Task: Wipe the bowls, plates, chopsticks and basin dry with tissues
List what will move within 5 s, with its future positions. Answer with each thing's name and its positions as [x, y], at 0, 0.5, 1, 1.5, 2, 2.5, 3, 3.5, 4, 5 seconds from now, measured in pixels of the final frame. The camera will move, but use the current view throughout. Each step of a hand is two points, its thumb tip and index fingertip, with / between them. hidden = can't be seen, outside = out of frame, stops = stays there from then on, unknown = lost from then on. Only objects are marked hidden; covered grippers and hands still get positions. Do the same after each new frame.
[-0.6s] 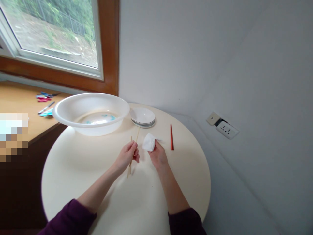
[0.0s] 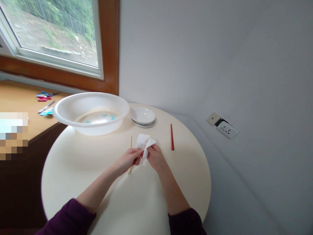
white tissue: [145, 143] [146, 145] [152, 142] [155, 141] [156, 140] [164, 141] [164, 145] [165, 147] [164, 150] [172, 147]
light wooden chopstick: [139, 155] [142, 156] [145, 152] [146, 153] [146, 152] [146, 147] [145, 142] [141, 141] [141, 145] [174, 131]
left hand: [146, 151]/[141, 158] [146, 155]/[143, 162] [147, 155]/[139, 158] [147, 153]/[144, 162] [145, 155]/[143, 161] [143, 150]/[148, 147] [127, 138]/[141, 139] [119, 132]/[131, 137] [118, 133]/[125, 138] [124, 134]/[136, 133]
right hand: [147, 145]/[145, 144] [147, 146]/[148, 145] [153, 142]/[153, 140] [158, 140]/[157, 139] [157, 140]/[157, 138] [167, 138]/[167, 137] [165, 137]/[164, 138] [165, 140]/[165, 142] [161, 145]/[162, 141] [175, 139]/[175, 137]

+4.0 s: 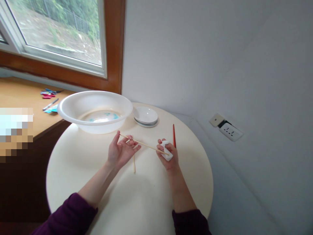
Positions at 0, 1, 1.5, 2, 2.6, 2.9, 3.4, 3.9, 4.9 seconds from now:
white tissue: [167, 150] [174, 148] [172, 150] [177, 146] [168, 155] [164, 150] [163, 150] [161, 151] [155, 159]
light wooden chopstick: [144, 144] [177, 131] [173, 137] stops
light wooden chopstick: [134, 159] [134, 159] [134, 159] [134, 159] [134, 159] [134, 154] [135, 151] [144, 144] [161, 152]
left hand: [121, 132]/[129, 137] [127, 133]/[140, 132] [128, 134]/[140, 133] [128, 134]/[140, 133] [135, 144]/[133, 148] [138, 156]/[134, 155] [134, 156]/[131, 157] [141, 148]/[141, 151] [152, 162]/[149, 159]
right hand: [164, 145]/[165, 141] [178, 139]/[178, 137] [177, 142]/[175, 141] [174, 143]/[174, 142] [172, 141]/[170, 141] [167, 138]/[165, 136] [169, 139]/[163, 138] [164, 141]/[163, 137] [161, 136]/[159, 148]

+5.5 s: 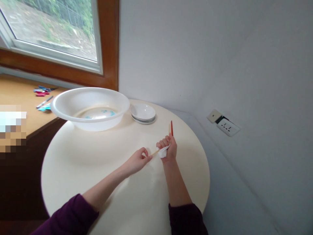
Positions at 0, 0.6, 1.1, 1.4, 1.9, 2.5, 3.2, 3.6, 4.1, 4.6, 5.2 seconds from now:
white tissue: [163, 152] [167, 150] [169, 150] [163, 151] [157, 153] [156, 149] [150, 160] [154, 157] [161, 153] [170, 153] [168, 154]
light wooden chopstick: [160, 150] [161, 152] [158, 147] [146, 142] [134, 142] [144, 152] [153, 148] [151, 151] [157, 152] [157, 153] [154, 153]
left hand: [153, 155]/[148, 157] [149, 159]/[145, 164] [144, 146]/[147, 145] [141, 141]/[143, 141] [142, 141]/[143, 144] [148, 153]/[149, 157] [152, 156]/[145, 163] [151, 159]/[143, 163] [148, 157]/[143, 165] [146, 159]/[139, 167] [142, 155]/[141, 161]
right hand: [168, 132]/[168, 143] [175, 134]/[176, 144] [177, 138]/[178, 147] [171, 137]/[171, 146] [163, 134]/[163, 144] [168, 135]/[157, 133] [154, 139]/[147, 133] [163, 133]/[156, 136] [168, 132]/[168, 141] [179, 133]/[176, 144] [172, 134]/[172, 143]

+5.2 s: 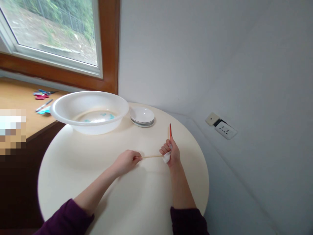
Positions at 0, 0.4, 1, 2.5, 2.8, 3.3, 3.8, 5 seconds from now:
white tissue: [167, 157] [169, 154] [167, 157] [148, 154] [143, 156] [155, 148] [155, 166] [174, 145]
light wooden chopstick: [153, 157] [153, 152] [145, 145] [130, 130] [129, 132] [134, 144] [140, 147] [169, 136]
left hand: [141, 158]/[140, 165] [144, 155]/[142, 162] [144, 148]/[140, 157] [136, 141]/[139, 141] [133, 139]/[137, 137] [132, 150]/[143, 144] [136, 144]/[139, 137] [144, 155]/[142, 159]
right hand: [171, 137]/[171, 147] [178, 138]/[176, 146] [172, 137]/[168, 142] [138, 148]/[135, 145] [133, 153]/[134, 155] [148, 143]/[147, 139] [144, 146]/[144, 157] [172, 140]/[169, 143]

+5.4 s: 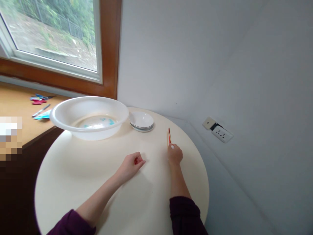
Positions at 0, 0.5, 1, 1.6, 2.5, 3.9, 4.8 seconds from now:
white tissue: [173, 147] [172, 147] [172, 147] [173, 146] [145, 158] [137, 151] [136, 154]
left hand: [145, 160]/[139, 165] [145, 161]/[139, 165] [145, 162]/[140, 166] [144, 162]/[139, 165] [141, 154]/[140, 154] [133, 146]/[130, 147] [137, 147]/[133, 152]
right hand: [171, 145]/[169, 145] [170, 146]/[170, 145] [170, 146]/[170, 145] [172, 143]/[172, 141] [150, 141]/[143, 139] [142, 147]/[141, 145] [136, 153]/[134, 144]

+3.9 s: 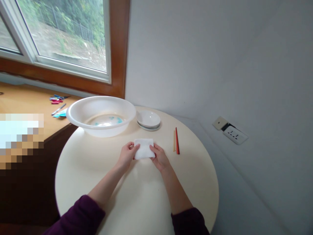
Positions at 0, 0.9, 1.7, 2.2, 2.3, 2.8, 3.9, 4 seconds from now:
white tissue: [144, 149] [143, 152] [144, 153] [143, 150] [144, 151] [153, 152] [150, 150] [147, 151]
left hand: [141, 144]/[137, 145] [144, 145]/[141, 150] [144, 144]/[141, 150] [139, 145]/[138, 147] [140, 146]/[140, 147] [142, 147]/[148, 146] [140, 141]/[149, 143] [140, 141]/[151, 142]
right hand: [149, 146]/[148, 143] [143, 151]/[141, 142] [144, 149]/[143, 146] [151, 146]/[150, 146] [154, 144]/[154, 146] [164, 141]/[163, 140] [157, 140]/[152, 139] [154, 141]/[148, 141]

